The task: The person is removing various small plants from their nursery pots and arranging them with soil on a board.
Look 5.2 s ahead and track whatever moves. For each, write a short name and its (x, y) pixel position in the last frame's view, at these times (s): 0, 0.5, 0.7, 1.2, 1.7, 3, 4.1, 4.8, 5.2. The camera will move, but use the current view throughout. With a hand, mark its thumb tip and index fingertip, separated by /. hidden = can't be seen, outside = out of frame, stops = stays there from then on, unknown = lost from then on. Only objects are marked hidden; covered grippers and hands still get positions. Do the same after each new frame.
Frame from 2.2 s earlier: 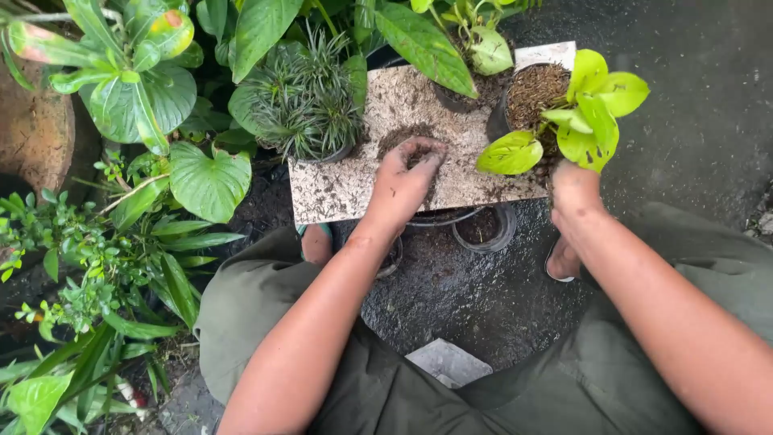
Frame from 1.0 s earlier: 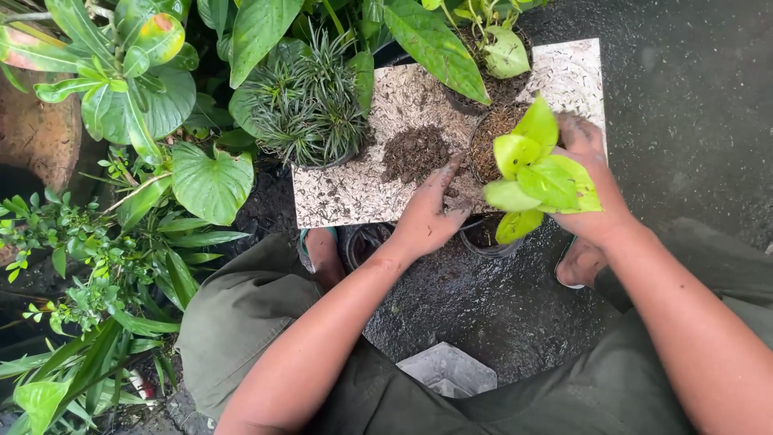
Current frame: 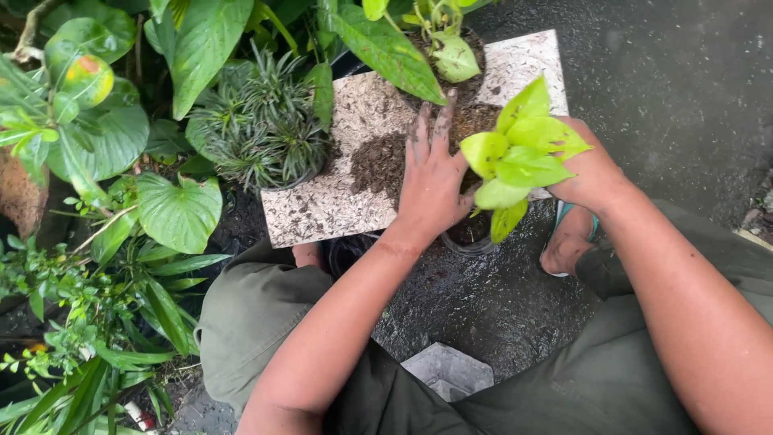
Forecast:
lime-green pothos cutting: (517, 157) (502, 162) (496, 168) (447, 116) (423, 121) (428, 105) (350, 118) (308, 130) (300, 132)
black plastic nursery pot: (483, 145) (487, 142) (482, 143) (489, 157) (488, 156) (485, 151) (486, 152) (467, 164) (420, 171)
left hand: (469, 188)/(479, 132) (491, 150)/(468, 101) (473, 150)/(466, 153) (465, 150)/(453, 140) (466, 134)/(447, 114) (455, 131)/(429, 105) (399, 115)/(366, 113) (356, 135)/(325, 127) (346, 130)/(318, 121)
right hand: (527, 165)/(515, 142) (533, 137)/(513, 111) (539, 133)/(524, 105) (547, 140)/(548, 107) (492, 178)/(487, 116) (487, 155)/(497, 135) (473, 213)/(483, 186) (474, 176)/(482, 174) (459, 153)/(455, 158)

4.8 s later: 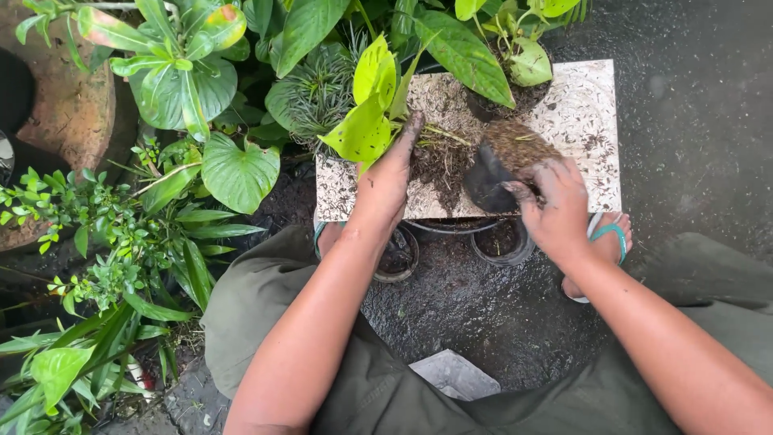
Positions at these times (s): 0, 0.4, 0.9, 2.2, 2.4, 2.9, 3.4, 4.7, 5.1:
lime-green pothos cutting: (377, 106) (369, 107) (379, 103) (370, 101) (363, 101) (335, 95) (346, 97) (441, 104) (449, 107)
black plastic nursery pot: (507, 169) (457, 172) (467, 149) (428, 153) (430, 154) (432, 154) (557, 119) (579, 130) (589, 133)
left hand: (425, 116)/(388, 108) (418, 108)/(383, 101) (419, 119)/(392, 102) (391, 131)/(381, 108) (381, 129)/(373, 106) (364, 127)/(346, 101) (381, 129)/(365, 101) (451, 141)/(441, 109) (455, 146)/(447, 112)
right hand: (515, 180)/(522, 180) (503, 157)/(498, 161) (519, 147)/(510, 150) (430, 180)/(450, 116) (430, 177)/(451, 128) (429, 183)/(448, 137) (593, 132)/(619, 60) (543, 169)/(601, 139) (536, 174)/(597, 157)

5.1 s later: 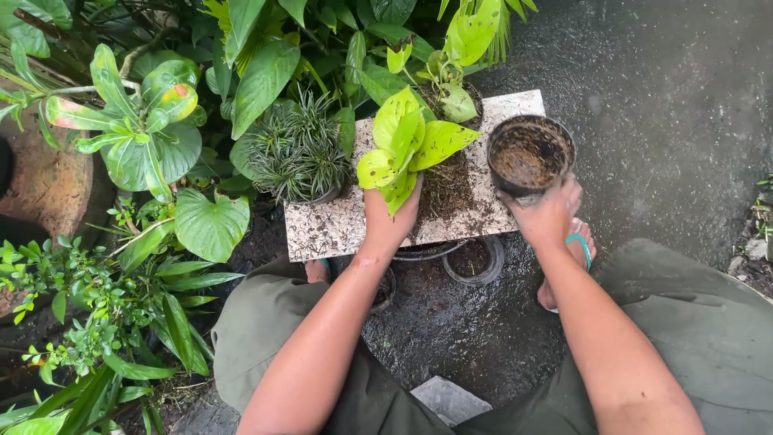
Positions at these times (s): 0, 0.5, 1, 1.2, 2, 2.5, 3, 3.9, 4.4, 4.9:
lime-green pothos cutting: (405, 145) (389, 139) (341, 224) (292, 242) (290, 221) stops
black plastic nursery pot: (530, 156) (522, 141) (522, 141) (522, 141) (522, 141) (522, 141) (522, 141) (526, 148) (509, 165) (509, 165)
pile of brown potting soil: (446, 185) (446, 185) (446, 185) (446, 185) (412, 185) (419, 180) (415, 170) (413, 174) stops
left hand: (416, 178)/(405, 149) (407, 167)/(392, 139) (367, 230)/(357, 218) (316, 239)/(304, 251) (349, 239)/(306, 242) (413, 239)/(407, 178) (435, 229)/(402, 179) (426, 241)/(400, 178) (422, 240)/(397, 181) (428, 230)/(385, 182)
right hand: (500, 193)/(553, 171) (516, 186)/(550, 161) (541, 197)/(556, 186) (495, 201)/(501, 194) (419, 224)/(422, 184) (433, 231)/(448, 183) (443, 194)/(460, 167) (530, 197)/(528, 175) (460, 254)/(462, 243) (435, 207)/(463, 177)

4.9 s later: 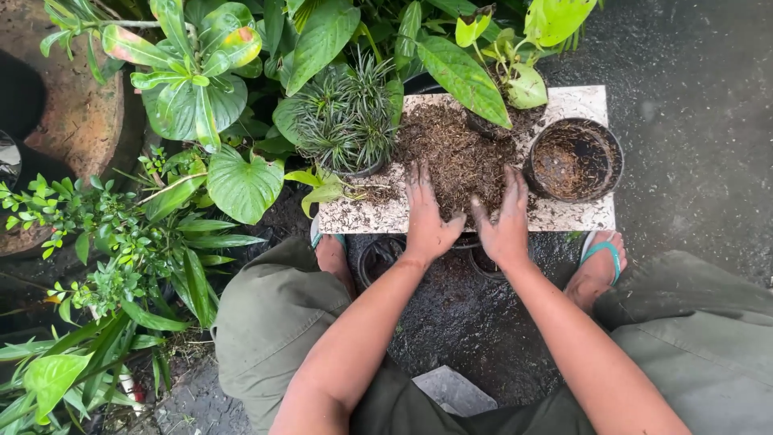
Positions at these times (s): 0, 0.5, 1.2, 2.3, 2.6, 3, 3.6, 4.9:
pile of brown potting soil: (457, 157) (454, 142) (450, 142) stops
left hand: (462, 214)/(424, 159) (430, 149)/(421, 149) (436, 165)/(417, 163) (465, 204)/(418, 172) (452, 188)/(423, 155) (461, 194)/(425, 159) (467, 190)/(417, 152) (457, 176)/(449, 129)
right hand: (474, 191)/(506, 165) (434, 208)/(448, 155) (449, 204)/(453, 164) (447, 179)/(459, 148) (455, 175)/(465, 141) (502, 130)/(523, 110) (556, 128)/(583, 110) (585, 127)/(592, 117)

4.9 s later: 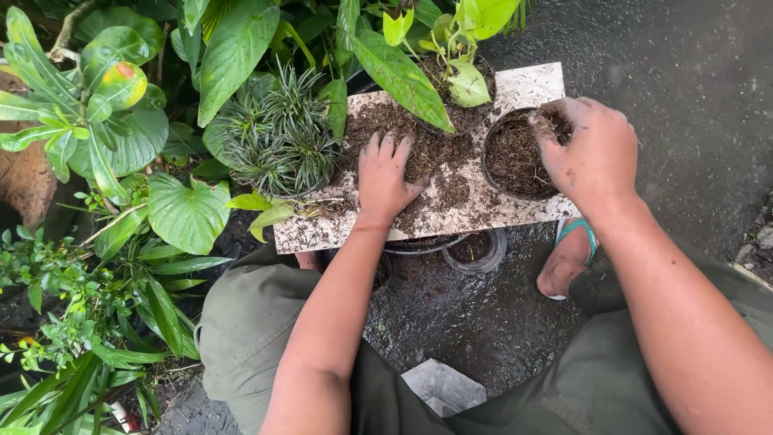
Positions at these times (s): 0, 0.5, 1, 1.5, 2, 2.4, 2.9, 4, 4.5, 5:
black plastic nursery pot: (525, 153) (525, 153) (525, 153) (514, 173) (504, 175) (503, 183) stops
pile of brown potting soil: (413, 147) (411, 149) (405, 153) (399, 165) stops
left hand: (424, 183)/(409, 136) (422, 184)/(406, 139) (412, 174)/(401, 133) (515, 155)/(493, 121) (503, 205)/(514, 158) (493, 208)/(504, 170) (465, 217)/(476, 172) (464, 232)/(469, 183) (460, 231)/(468, 190) (459, 229)/(470, 185)
right hand: (544, 128)/(552, 116) (531, 165)/(533, 133) (576, 141)/(585, 115) (550, 179)/(553, 164) (544, 174)/(547, 156) (569, 175)/(570, 149) (519, 228)/(502, 187) (511, 238)/(501, 192) (498, 240)/(491, 202) (488, 245)/(490, 190)

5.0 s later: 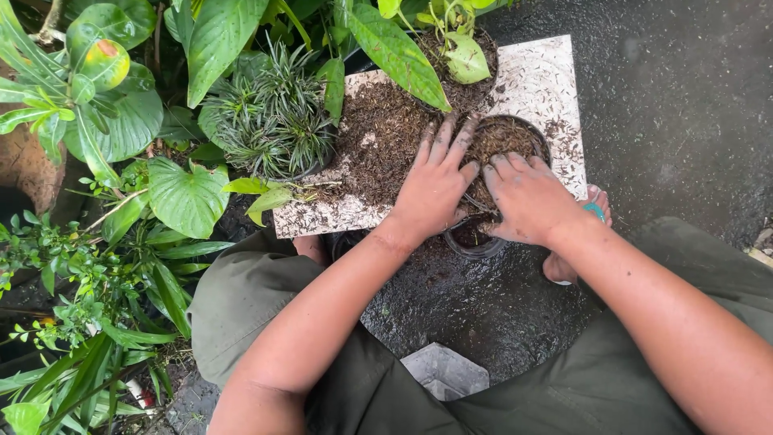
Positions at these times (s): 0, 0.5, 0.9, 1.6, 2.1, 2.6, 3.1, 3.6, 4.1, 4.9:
lime-green pothos cutting: (269, 196) (269, 196) (269, 196) (280, 178) (293, 208) (430, 161) (506, 126) (515, 134) (499, 126) (499, 126)
left hand: (460, 211)/(472, 165) (441, 206)/(438, 186) (306, 208)/(306, 226) (310, 179)/(312, 183) (319, 212)/(327, 225) (447, 181)/(443, 172) (505, 147)/(500, 157) (502, 160)/(500, 167) (467, 188)/(469, 141) (359, 220)/(345, 173)
right hand: (490, 227)/(492, 171) (498, 217)/(496, 177) (533, 174)/(536, 158) (525, 177)/(523, 141) (555, 156)/(565, 135) (544, 169)/(549, 159) (542, 169)/(543, 150) (555, 171)/(539, 159) (565, 176)/(562, 155) (379, 233)/(406, 170)

